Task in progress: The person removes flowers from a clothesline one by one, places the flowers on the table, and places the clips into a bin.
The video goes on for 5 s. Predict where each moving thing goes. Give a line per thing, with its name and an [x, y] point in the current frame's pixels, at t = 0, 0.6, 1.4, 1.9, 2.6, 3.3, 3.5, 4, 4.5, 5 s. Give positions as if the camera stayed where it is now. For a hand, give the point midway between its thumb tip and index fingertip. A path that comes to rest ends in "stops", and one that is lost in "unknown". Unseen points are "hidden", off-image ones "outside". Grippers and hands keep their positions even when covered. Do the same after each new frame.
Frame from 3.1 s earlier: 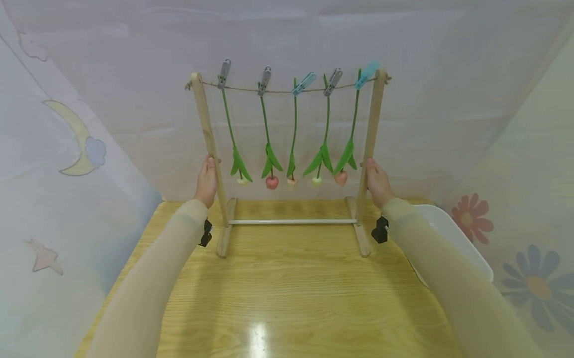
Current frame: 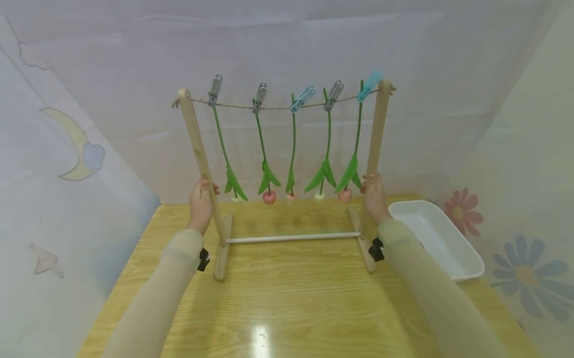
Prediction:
left hand: [215, 181] [215, 183] [216, 181] [216, 182] [212, 172] [198, 170] [192, 169] [195, 159] [211, 147] [217, 141]
right hand: [375, 175] [376, 176] [375, 175] [375, 175] [373, 170] [384, 158] [386, 154] [391, 141] [372, 110] [319, 87]

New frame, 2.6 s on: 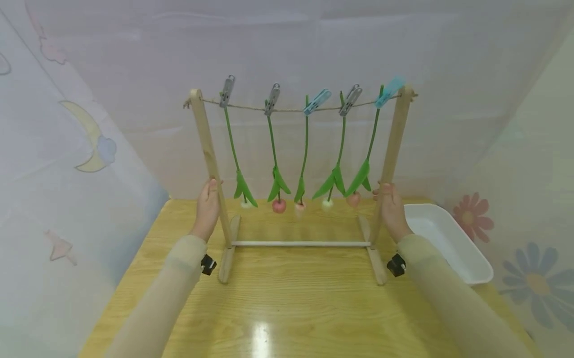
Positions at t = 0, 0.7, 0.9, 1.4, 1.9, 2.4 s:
left hand: [220, 178] [206, 174] [200, 172] [203, 161] [220, 149] [227, 144]
right hand: [391, 182] [403, 168] [406, 164] [413, 148] [394, 112] [336, 85]

